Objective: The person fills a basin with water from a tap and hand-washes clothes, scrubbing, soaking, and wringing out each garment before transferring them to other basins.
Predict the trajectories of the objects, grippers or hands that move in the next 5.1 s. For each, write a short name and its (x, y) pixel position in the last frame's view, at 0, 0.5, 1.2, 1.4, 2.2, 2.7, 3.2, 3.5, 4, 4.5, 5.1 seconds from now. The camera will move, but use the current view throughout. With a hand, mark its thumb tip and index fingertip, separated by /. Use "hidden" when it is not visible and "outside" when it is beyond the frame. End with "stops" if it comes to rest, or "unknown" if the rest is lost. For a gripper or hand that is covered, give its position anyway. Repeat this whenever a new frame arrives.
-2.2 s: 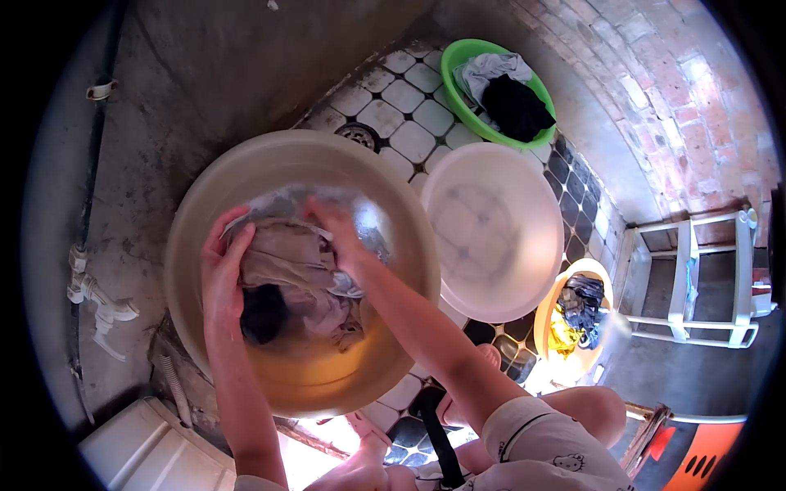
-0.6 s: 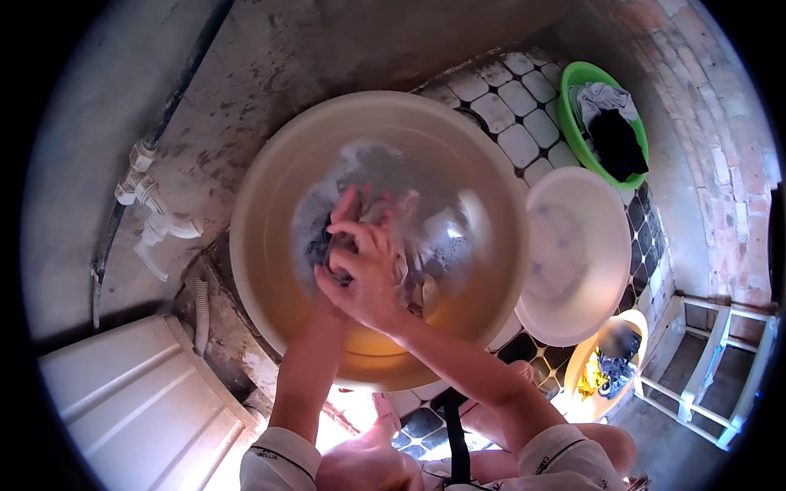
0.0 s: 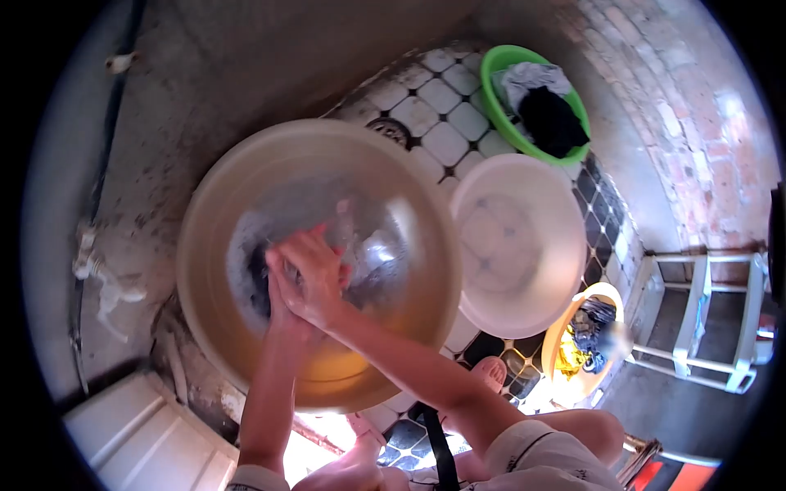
taupe garment: (300, 270) (331, 257) (548, 88) stops
pale pink garment: hidden hidden (316, 278) (296, 234) (306, 232) (284, 240) (304, 240) (281, 252) (292, 209) (289, 234) (284, 227)
left hand: (280, 246)/(315, 229) (345, 260)/(338, 253) (299, 273)/(302, 260) (247, 250)/(259, 231) (302, 236)/(294, 230) (281, 235)/(296, 223) (291, 250)/(285, 234) (273, 225)/(296, 222) (253, 222)/(253, 225) (272, 224)/(284, 220) (283, 234)/(267, 221)
right hand: (273, 249)/(276, 252) (332, 207)/(331, 220) (353, 217)/(348, 204) (343, 274)/(339, 262) (322, 238)/(318, 214) (270, 254)/(275, 251) (321, 242)/(316, 220) (272, 281)/(278, 266) (333, 180)/(336, 184) (275, 252)/(287, 242) (300, 228)/(304, 205)

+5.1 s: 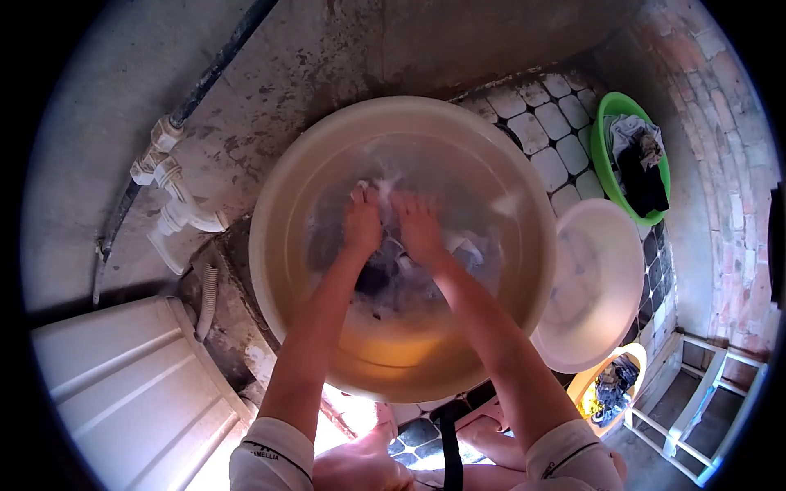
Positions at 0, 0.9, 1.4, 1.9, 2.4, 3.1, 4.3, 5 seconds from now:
pale pink garment: (386, 200) (381, 224) (404, 229) (657, 138) (645, 139) stops
cream garment: hidden hidden hidden (448, 228) (424, 275) (433, 221) (412, 213) (414, 217)
left hand: (379, 206)/(366, 187) (381, 204)/(419, 200) (413, 226)/(424, 230) (428, 248)/(417, 220) (435, 299)/(427, 283) (403, 211)/(407, 200) (401, 200)/(395, 195) (400, 199)/(408, 202)
right hand: (401, 206)/(412, 185) (359, 265)/(362, 246) (434, 206)/(426, 214) (678, 138)/(675, 127) (426, 252)/(431, 223) (455, 213)/(458, 206) (418, 224)/(422, 208) (439, 192)/(450, 192)

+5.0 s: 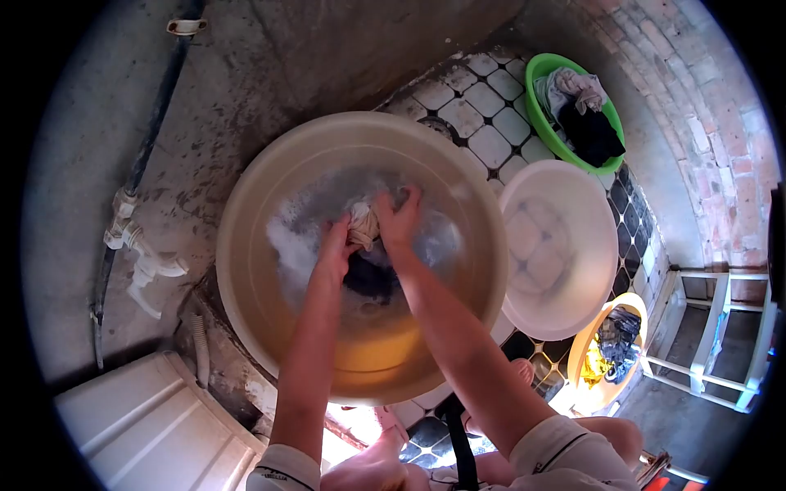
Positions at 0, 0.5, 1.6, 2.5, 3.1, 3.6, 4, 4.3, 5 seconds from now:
cream garment: (362, 226) (351, 214) (427, 210) (546, 81) stops
navy blue underwear: (370, 276) (370, 276) (370, 276) (359, 247) (364, 248) (397, 214) (353, 240) (359, 261) (346, 246)
left hand: (345, 212)/(354, 213) (330, 218)/(358, 209) (423, 215)/(425, 210) (334, 245)/(335, 241) (365, 272)/(341, 256) (376, 261)/(356, 235) (292, 236)/(291, 222) (346, 262)/(335, 247) (334, 233)/(352, 228)
right hand: (377, 196)/(389, 194) (350, 213)/(355, 198) (458, 171)/(453, 177) (394, 215)/(386, 219) (363, 253)/(364, 225) (389, 244)/(404, 224) (405, 193)/(411, 169) (369, 272)/(361, 245) (331, 240)/(337, 231)

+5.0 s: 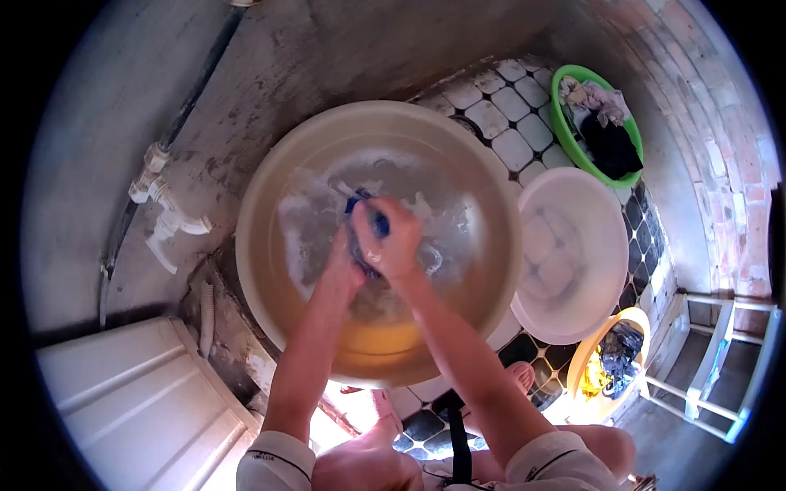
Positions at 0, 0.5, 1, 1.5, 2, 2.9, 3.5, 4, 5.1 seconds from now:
navy blue underwear: (366, 228) (381, 240) (351, 241) (369, 233) (347, 180) (361, 227) (378, 214) (354, 240) (352, 229)
left hand: (357, 212)/(375, 211) (366, 232)/(356, 229) (347, 228)/(364, 211) (360, 233)/(345, 230) (234, 170)/(249, 156) (334, 191)/(350, 190) (360, 216)/(350, 201) (341, 205)/(374, 205) (333, 212)/(360, 209)
right hand: (355, 216)/(362, 209) (398, 237)/(397, 215) (336, 258)/(349, 250) (387, 244)/(397, 221) (464, 169)/(462, 148) (389, 217)/(393, 195) (399, 211)/(401, 196) (348, 271)/(352, 245) (334, 224)/(342, 223)

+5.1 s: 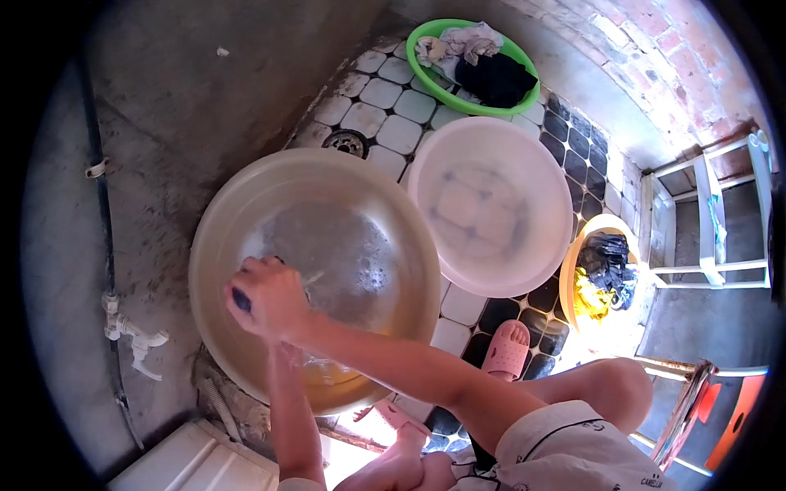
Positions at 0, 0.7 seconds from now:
navy blue underwear: (250, 292) (363, 127)
left hand: (244, 281)/(265, 267) (306, 224)/(303, 212)
right hand: (233, 296)/(241, 291) (411, 53)/(399, 71)

